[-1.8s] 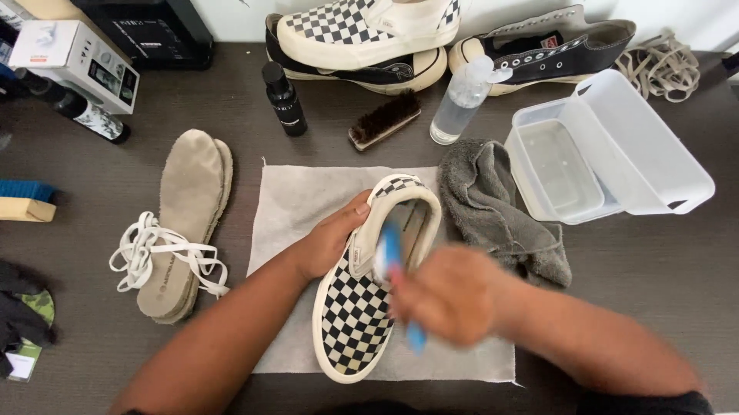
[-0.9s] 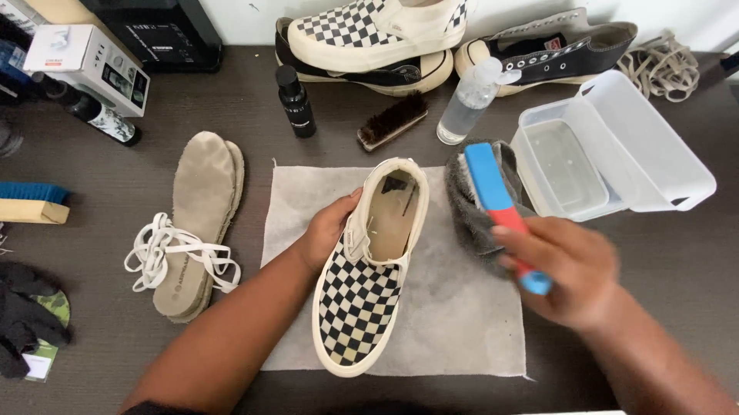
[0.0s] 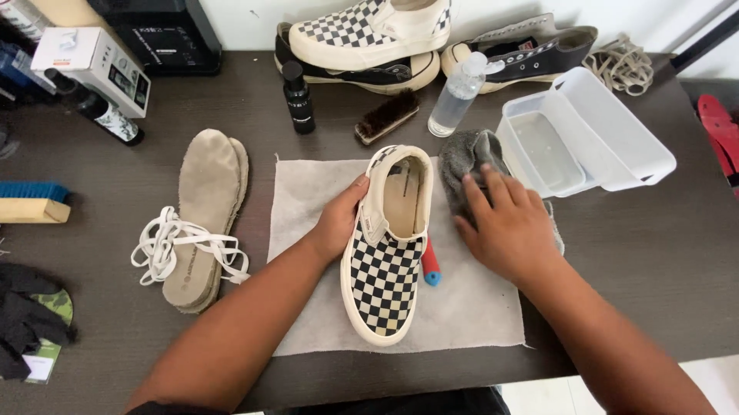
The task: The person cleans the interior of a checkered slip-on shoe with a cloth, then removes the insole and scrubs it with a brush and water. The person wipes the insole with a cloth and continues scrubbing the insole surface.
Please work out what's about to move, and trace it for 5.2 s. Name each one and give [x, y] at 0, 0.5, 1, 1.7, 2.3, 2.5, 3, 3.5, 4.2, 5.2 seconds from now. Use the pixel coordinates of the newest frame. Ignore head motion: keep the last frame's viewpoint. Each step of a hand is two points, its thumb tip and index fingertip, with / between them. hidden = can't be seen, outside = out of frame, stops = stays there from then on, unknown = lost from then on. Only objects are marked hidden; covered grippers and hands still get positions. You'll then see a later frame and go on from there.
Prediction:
dark gray fluffy cloth: [485, 184] [474, 207] [504, 205] [504, 205] [504, 205] [504, 205] [504, 205] [492, 197] [516, 201] [446, 215]
right hand: [460, 216]/[468, 179] [470, 212]/[478, 180] [426, 201]/[425, 186] [433, 202]/[436, 203] [451, 177]/[451, 170] [505, 147]/[510, 140] [516, 152]/[514, 116] [479, 231]/[480, 180] [516, 249]/[539, 223] [433, 212]/[417, 199]

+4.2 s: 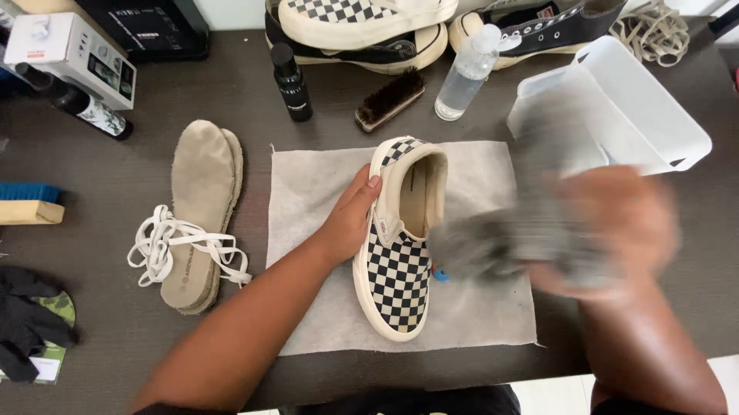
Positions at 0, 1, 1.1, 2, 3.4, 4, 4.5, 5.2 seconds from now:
checkered slip-on shoe: [400, 239] [399, 238] [400, 238] [400, 241] [396, 247] [400, 250] [377, 245] [376, 275]
dark gray fluffy cloth: [533, 225] [450, 225] [450, 225] [478, 259] [437, 216] [457, 237] [558, 190] [500, 239]
left hand: [376, 174]/[401, 169] [380, 181]/[390, 154] [381, 183]/[392, 155] [377, 184]/[398, 156] [379, 183]/[402, 165] [387, 190]/[411, 166] [356, 175]/[398, 177] [400, 215]/[422, 234]
right hand: [530, 255]/[556, 226] [440, 207]/[421, 192] [442, 215]/[422, 192] [458, 258]/[425, 236] [430, 198]/[420, 190] [464, 249]/[425, 235] [581, 200]/[588, 181] [482, 274]/[479, 206]

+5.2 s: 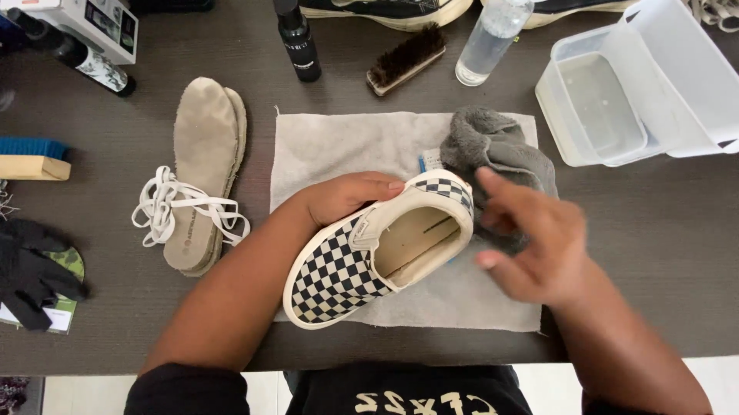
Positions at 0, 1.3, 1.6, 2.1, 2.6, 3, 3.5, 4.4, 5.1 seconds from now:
checkered slip-on shoe: [375, 249] [446, 201] [427, 183] [451, 164] [456, 147] [461, 162] [472, 163] [457, 138] [569, 202]
left hand: [403, 188]/[426, 209] [344, 130]/[370, 106] [296, 135]/[312, 86] [380, 249]/[331, 137] [411, 205]/[364, 144] [422, 220]/[404, 203] [401, 227]/[405, 195] [406, 191]/[353, 137] [427, 261]/[421, 252]
right hand: [485, 255]/[488, 182] [473, 246]/[537, 209] [481, 226]/[543, 184] [484, 178]/[571, 108] [500, 151]/[567, 83] [496, 158]/[553, 84] [498, 154]/[552, 87] [510, 154]/[535, 133] outside/[709, 150]

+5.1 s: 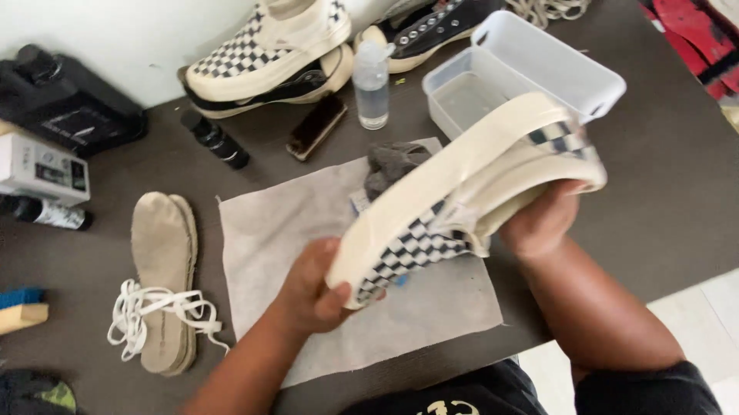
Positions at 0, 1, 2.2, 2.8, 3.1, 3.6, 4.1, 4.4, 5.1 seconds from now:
checkered slip-on shoe: [462, 205] [713, 205] [694, 188] [700, 171] [724, 148] [723, 143] outside outside hidden
left hand: [376, 291]/[355, 286] [386, 271]/[386, 227] [330, 248]/[337, 223] [331, 233]/[331, 217] [347, 258]/[346, 219] [353, 263]/[354, 220] [374, 261]/[375, 219] [354, 253]/[357, 215] [162, 283]/[100, 255]
right hand: [593, 161]/[556, 129] [693, 129]/[669, 105] [655, 114]/[668, 122] [651, 231]/outside [679, 208]/outside [673, 203]/outside [576, 195]/[626, 154] [402, 272]/[389, 218] [392, 297]/[378, 255]

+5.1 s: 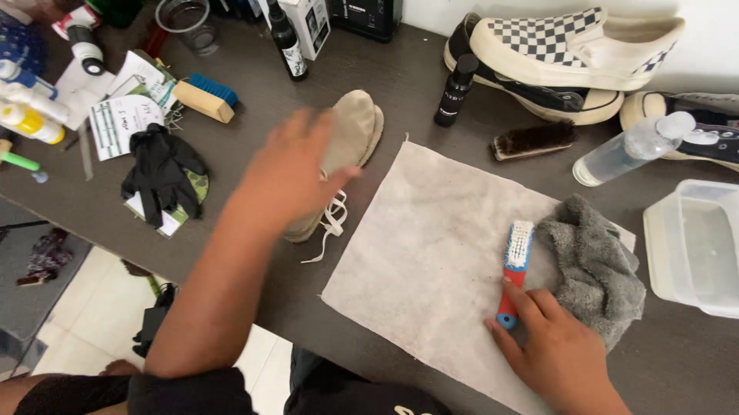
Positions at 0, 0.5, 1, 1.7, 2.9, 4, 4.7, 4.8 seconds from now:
blue and red scrub brush: [514, 273] [514, 273] [514, 273] [514, 273] [532, 268] outside [736, 289] [734, 290]
bunch of white shoelaces: [331, 219] [316, 193] [224, 82] [266, 141] stops
beige insole: [335, 156] [335, 156] [335, 156] [334, 161] [463, 271] [443, 267] stops
left hand: [357, 169]/[330, 113] [306, 169]/[295, 169] [206, 64]/[197, 51] [350, 168]/[327, 129] [457, 277]/[459, 221] [447, 252]/[433, 245] stops
right hand: [492, 326]/[506, 283] [492, 322]/[506, 281] [493, 324]/[505, 284] [493, 324]/[505, 283] [526, 313]/[544, 277] outside outside outside

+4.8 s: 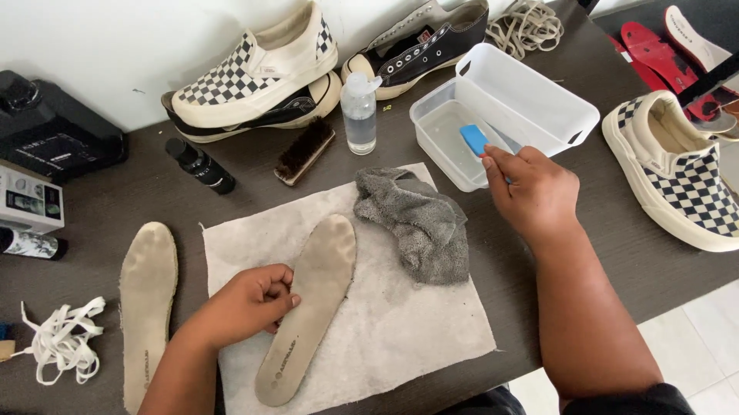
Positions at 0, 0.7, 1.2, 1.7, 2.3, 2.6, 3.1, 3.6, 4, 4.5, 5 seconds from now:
blue and red scrub brush: [491, 158] [493, 146] [494, 140] [493, 141] [491, 144] [490, 147] [492, 142] [496, 143] [474, 166] [356, 254] [341, 280]
beige insole: [311, 307] [314, 290] [312, 294] [316, 308] [315, 312] [316, 310] [317, 310] [317, 309] [316, 306] [309, 309] [309, 313]
left hand: [297, 298]/[288, 304] [297, 277]/[301, 285] [300, 300]/[304, 253] [301, 316]/[296, 311] [298, 322]/[295, 330] [296, 319]/[301, 311] [299, 316]/[303, 305] [298, 312]/[300, 312] [302, 310]/[293, 310] [306, 328]/[284, 315] [314, 354]/[310, 319]
right hand: [492, 158]/[490, 146] [509, 150]/[496, 140] [513, 148]/[502, 137] [514, 154]/[502, 140] [508, 155]/[500, 143] [507, 154]/[498, 144] [507, 156]/[500, 140] [513, 158]/[502, 141] [500, 182]/[493, 150] [335, 237]/[369, 230] [335, 256]/[342, 247]

